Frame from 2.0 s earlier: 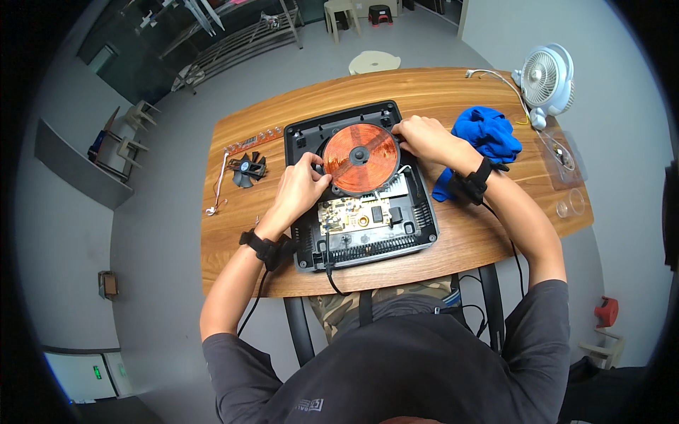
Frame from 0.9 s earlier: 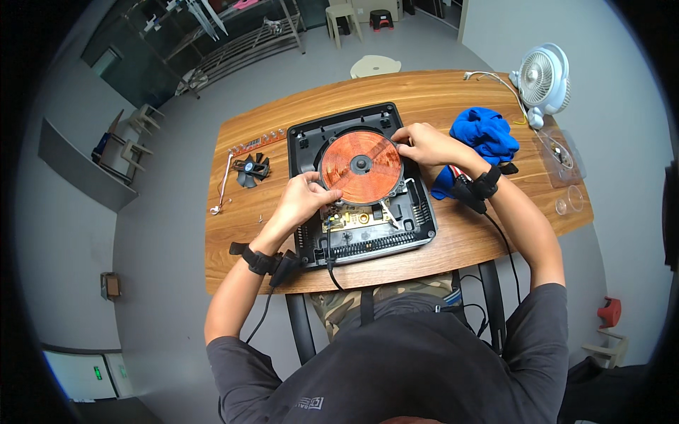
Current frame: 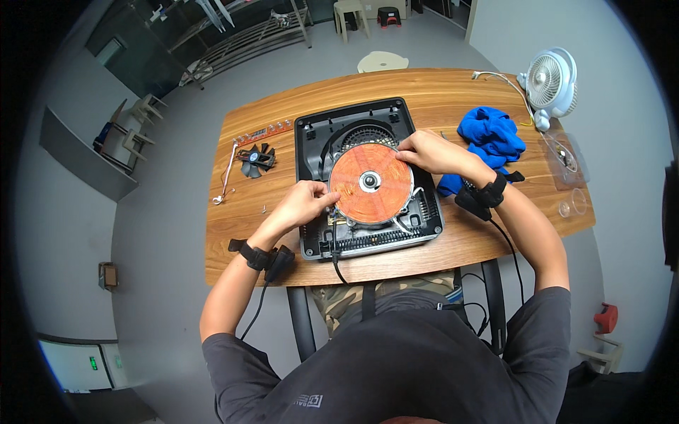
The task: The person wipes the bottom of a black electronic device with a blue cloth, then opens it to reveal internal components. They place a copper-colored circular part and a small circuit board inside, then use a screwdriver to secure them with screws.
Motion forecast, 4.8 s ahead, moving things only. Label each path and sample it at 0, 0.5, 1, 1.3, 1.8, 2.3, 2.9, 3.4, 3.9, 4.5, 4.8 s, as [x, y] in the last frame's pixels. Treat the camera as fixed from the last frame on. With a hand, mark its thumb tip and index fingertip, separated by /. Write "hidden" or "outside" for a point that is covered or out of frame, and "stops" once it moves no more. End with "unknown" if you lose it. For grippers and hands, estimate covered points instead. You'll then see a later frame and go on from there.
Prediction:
black power cord: [335, 260] [335, 260] [335, 260] [335, 260] [335, 260] [335, 260] [335, 260] [335, 258] [329, 252] [309, 266] [316, 266]
left hand: [339, 197]/[326, 208] [336, 202]/[322, 211] [336, 203]/[320, 212] [336, 203]/[319, 213] [332, 205]/[316, 215] [331, 206]/[316, 218] [330, 219]/[310, 227] [339, 229]/[323, 234] [330, 221]/[323, 237] [317, 223]/[311, 218] [323, 222]/[317, 221]
right hand: [396, 156]/[400, 157] [398, 167]/[397, 158] [399, 169]/[395, 158] [404, 165]/[396, 158] [409, 168]/[395, 155] [399, 166]/[390, 158] [389, 170]/[381, 161] [370, 192]/[360, 182] stops

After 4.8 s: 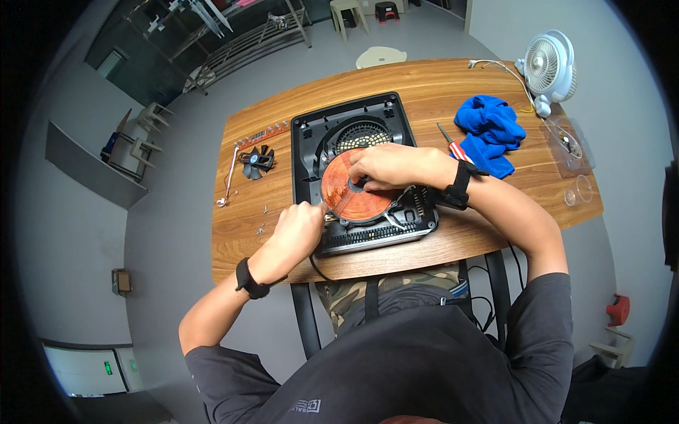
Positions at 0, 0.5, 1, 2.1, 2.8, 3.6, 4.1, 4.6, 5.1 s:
black power cord: [313, 262] [319, 248] [329, 238] [325, 239] [314, 252] [297, 238] [307, 251] [293, 241] [292, 243]
left hand: [321, 219]/[316, 218] [318, 211]/[314, 229] [312, 201]/[318, 218] [321, 214]/[322, 238] [315, 228]/[302, 239] [295, 213]/[307, 231] [318, 231]/[293, 244] [295, 214]/[300, 232] [294, 219]/[302, 238]
right hand: [369, 189]/[359, 180] [368, 190]/[359, 181] [342, 246]/[354, 232] [326, 252]/[349, 251] [320, 271]/[335, 270] [307, 262]/[313, 269] [316, 276]/[333, 268] [307, 260]/[305, 269] [312, 283]/[321, 283]

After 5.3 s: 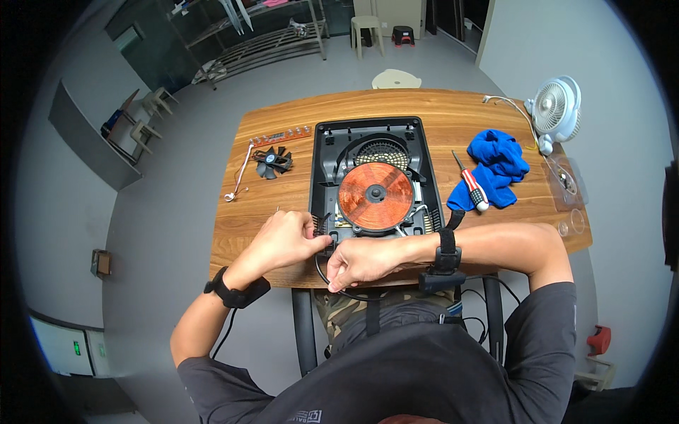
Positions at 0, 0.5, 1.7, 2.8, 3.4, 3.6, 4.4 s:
black power cord: [317, 264] [309, 262] [329, 283] [330, 271] stops
left hand: [325, 242]/[305, 244] [315, 229]/[300, 242] [337, 267]/[328, 286] [339, 210]/[351, 197] [285, 203]/[291, 192] [266, 209]/[267, 203] [274, 214]/[274, 208]
right hand: [330, 292]/[341, 290] [321, 279]/[327, 282] [354, 216]/[345, 211] [419, 174]/[415, 155] [443, 169]/[442, 150] [465, 186]/[471, 168] [465, 200]/[471, 175]

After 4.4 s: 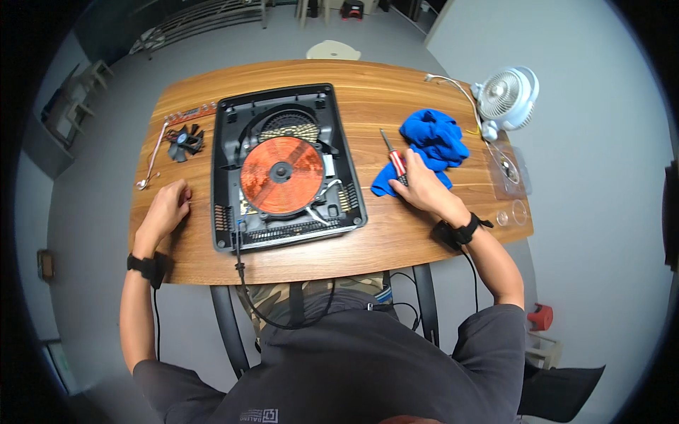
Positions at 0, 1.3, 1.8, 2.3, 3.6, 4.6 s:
screwdriver with stars-and-stripes handle: [397, 161] [386, 157] [264, 221] [258, 228] [244, 203] [243, 198]
small silver screw: hidden [234, 192] [263, 196] [263, 202] [267, 180] [272, 202]
left hand: [184, 203]/[184, 196] [230, 195]/[231, 196] [257, 202]/[261, 192] [259, 208]/[263, 195] [268, 226]/[269, 175] [262, 222]/[268, 178]
right hand: [392, 183]/[400, 156] [410, 165]/[411, 145] [356, 198]/[345, 174] [346, 205]/[335, 182] [356, 178]/[354, 157] [353, 194]/[351, 171]

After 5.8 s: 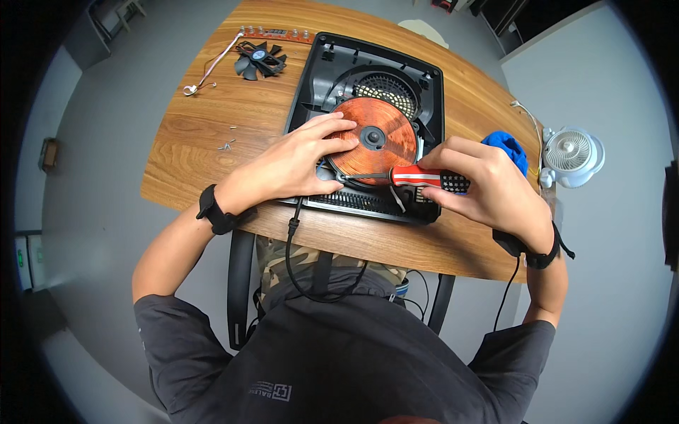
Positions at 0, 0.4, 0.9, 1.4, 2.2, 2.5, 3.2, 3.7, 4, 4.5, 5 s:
round copper induction coil: [372, 139] [369, 139] [355, 135] [380, 129] [430, 121] stops
screwdriver with stars-and-stripes handle: [408, 176] [391, 180] [360, 170] [331, 175] hidden hidden hidden hidden hidden hidden hidden
left hand: [330, 184]/[356, 142] [333, 183]/[358, 141] [336, 182]/[355, 143] [334, 185]/[351, 152] [336, 181]/[345, 143] [324, 182]/[339, 153] [336, 177]/[341, 146] [337, 185]/[338, 154] [340, 184]/[347, 147] [332, 181]/[343, 142] [332, 182]/[337, 145]
right hand: [433, 192]/[433, 170] [417, 198]/[427, 178] [372, 176]/[384, 155] [354, 162]/[363, 134] [358, 173]/[359, 142] [342, 171]/[353, 154] [351, 175]/[366, 146] [347, 168]/[367, 137] [364, 179]/[360, 153] [374, 172]/[369, 144] [372, 175]/[370, 148]

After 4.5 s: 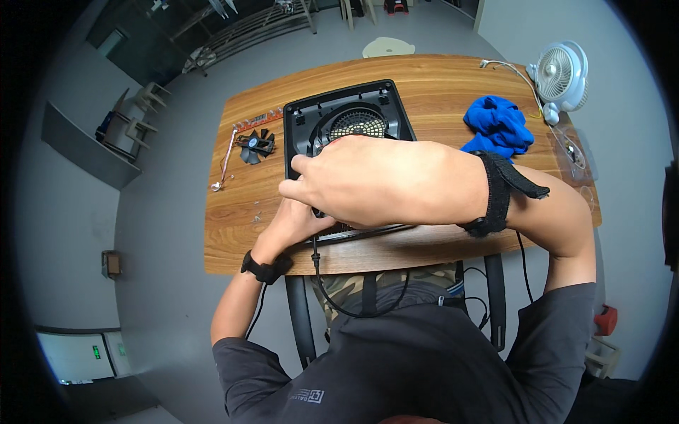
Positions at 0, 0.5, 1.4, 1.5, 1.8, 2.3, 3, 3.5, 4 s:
right hand: [323, 198]/[309, 183] [331, 200]/[325, 182] [330, 204]/[321, 193] [330, 204]/[323, 193] [328, 203]/[320, 191] [332, 207]/[325, 191] [326, 205]/[321, 193] [328, 206]/[324, 182] [334, 199]/[331, 191]

